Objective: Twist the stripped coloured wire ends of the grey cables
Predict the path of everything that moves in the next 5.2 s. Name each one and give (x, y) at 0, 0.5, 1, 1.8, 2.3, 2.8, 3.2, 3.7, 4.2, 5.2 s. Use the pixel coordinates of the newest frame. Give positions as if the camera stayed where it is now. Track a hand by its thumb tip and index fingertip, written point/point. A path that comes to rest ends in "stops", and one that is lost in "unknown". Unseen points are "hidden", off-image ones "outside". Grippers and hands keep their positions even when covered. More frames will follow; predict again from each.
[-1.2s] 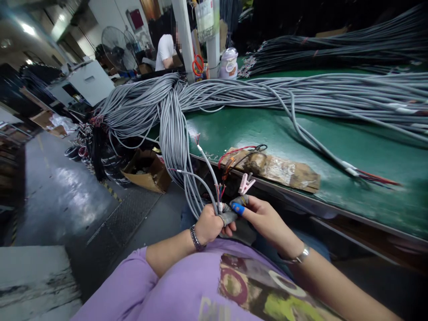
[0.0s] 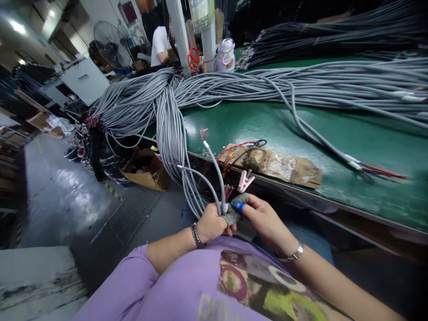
bunch of grey cables with coloured wire ends: (223, 209) (215, 202) (222, 192) (222, 192) (221, 198) (222, 198) (217, 198) (219, 195) (217, 203) (217, 200)
left hand: (244, 214)/(234, 223) (238, 205)/(229, 215) (246, 198)/(239, 206) (244, 200)/(238, 205) (244, 200)/(239, 209) (246, 199)/(241, 209) (239, 199)/(234, 208) (243, 195)/(238, 205) (240, 204)/(235, 214) (240, 202)/(236, 210)
right hand: (233, 202)/(238, 207) (257, 184)/(246, 194) (258, 173)/(241, 186) (256, 171)/(240, 179) (252, 172)/(239, 181) (255, 171)/(239, 180) (252, 173)/(242, 179) (251, 173)/(235, 183) (251, 195)/(242, 199) (255, 187)/(245, 195)

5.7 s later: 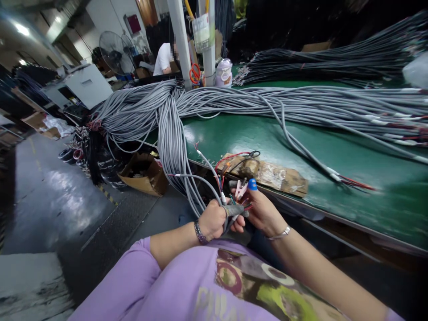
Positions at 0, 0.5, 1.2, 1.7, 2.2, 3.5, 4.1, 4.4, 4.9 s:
bunch of grey cables with coloured wire ends: (223, 200) (220, 206) (217, 208) (220, 210) (218, 200) (217, 201) (219, 199) (217, 205) (225, 215)
left hand: (246, 205)/(242, 213) (242, 209)/(237, 215) (237, 209)/(234, 219) (241, 215)/(235, 222) (243, 202)/(237, 209) (239, 202)/(234, 209) (241, 200)/(236, 209) (238, 206)/(233, 215) (249, 227)/(238, 234)
right hand: (250, 180)/(235, 193) (258, 187)/(238, 196) (236, 206)/(239, 212) (250, 193)/(252, 200) (251, 180)/(232, 193) (247, 178)/(239, 192) (247, 181)/(240, 191) (251, 182)/(241, 192) (230, 215)/(234, 220)

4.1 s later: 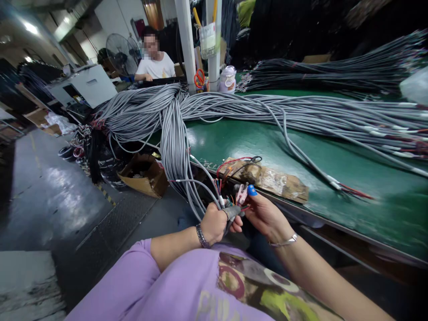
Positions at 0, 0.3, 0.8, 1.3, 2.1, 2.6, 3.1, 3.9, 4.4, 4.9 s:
bunch of grey cables with coloured wire ends: (221, 202) (218, 208) (226, 219) (220, 210) (213, 208) (217, 203) (223, 197) (222, 208) (222, 203) (220, 206)
left hand: (243, 204)/(237, 213) (240, 210)/(235, 219) (250, 231)/(238, 238) (242, 214)/(238, 225) (233, 208)/(230, 217) (238, 209)/(234, 216) (242, 208)/(242, 209) (243, 216)/(237, 223) (244, 205)/(240, 212) (241, 210)/(237, 218)
right hand: (249, 186)/(241, 195) (253, 187)/(243, 197) (231, 218)/(236, 224) (240, 212)/(242, 218) (238, 210)/(242, 217) (249, 190)/(239, 200) (254, 182)/(239, 197) (254, 186)/(239, 194) (249, 185)/(238, 195) (254, 184)/(243, 193)

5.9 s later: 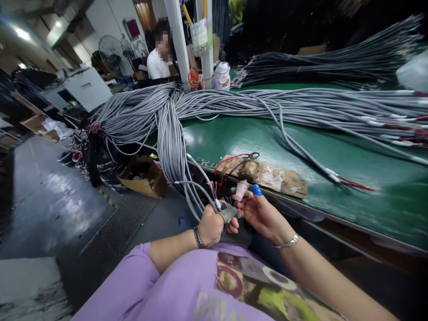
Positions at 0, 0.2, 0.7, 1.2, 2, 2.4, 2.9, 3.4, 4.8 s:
bunch of grey cables with coloured wire ends: (217, 206) (215, 207) (215, 205) (218, 209) (222, 199) (223, 199) (218, 204) (220, 203) (216, 203)
left hand: (238, 206)/(235, 215) (237, 208)/(235, 217) (233, 205)/(231, 213) (238, 211)/(236, 222) (243, 205)/(242, 210) (244, 207)/(241, 212) (240, 206)/(239, 213) (241, 203)/(240, 212) (240, 207)/(238, 206)
right hand: (253, 184)/(240, 195) (253, 183)/(239, 191) (238, 205)/(237, 208) (234, 208)/(238, 212) (247, 181)/(238, 193) (247, 181)/(238, 191) (247, 182)/(239, 191) (252, 181)/(238, 190) (249, 179)/(235, 194)

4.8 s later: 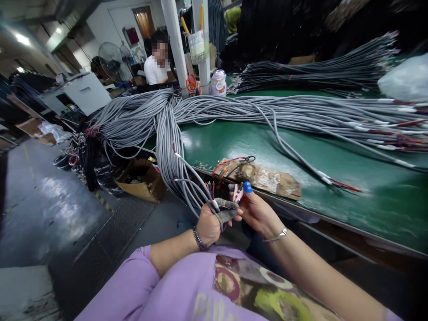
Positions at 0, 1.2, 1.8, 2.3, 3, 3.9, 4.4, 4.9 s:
bunch of grey cables with coloured wire ends: (214, 206) (223, 232) (174, 238) (197, 251) (214, 230) (220, 223) (211, 221) (209, 218)
left hand: (237, 210)/(235, 208) (242, 247)/(239, 240) (172, 241)/(191, 238) (195, 262)/(192, 259) (229, 256)/(233, 234) (242, 237)/(241, 232) (234, 227)/(228, 229) (234, 223)/(228, 227)
right hand: (245, 182)/(232, 197) (228, 233)/(227, 239) (251, 226)/(244, 231) unknown

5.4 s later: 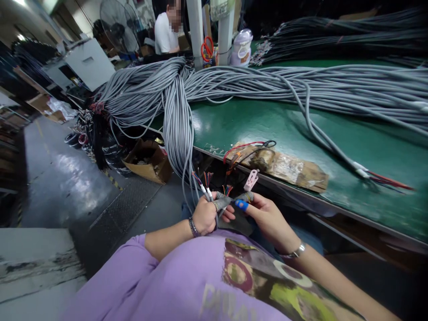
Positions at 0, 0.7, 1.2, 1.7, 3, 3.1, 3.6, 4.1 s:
bunch of grey cables with coloured wire ends: (209, 197) (214, 204) (211, 201) stops
left hand: (232, 199)/(227, 203) (241, 212)/(228, 213) (236, 205)/(227, 210) (236, 204)/(228, 209) (231, 201)/(224, 207) (231, 204)/(225, 209) (236, 206)/(228, 212) (232, 205)/(225, 209)
right hand: (237, 201)/(240, 205) (256, 186)/(253, 194) (234, 203)/(236, 207) (235, 198)/(238, 202) (242, 194)/(242, 198) (238, 196)/(236, 195) (233, 198)/(235, 203) (243, 191)/(242, 197)

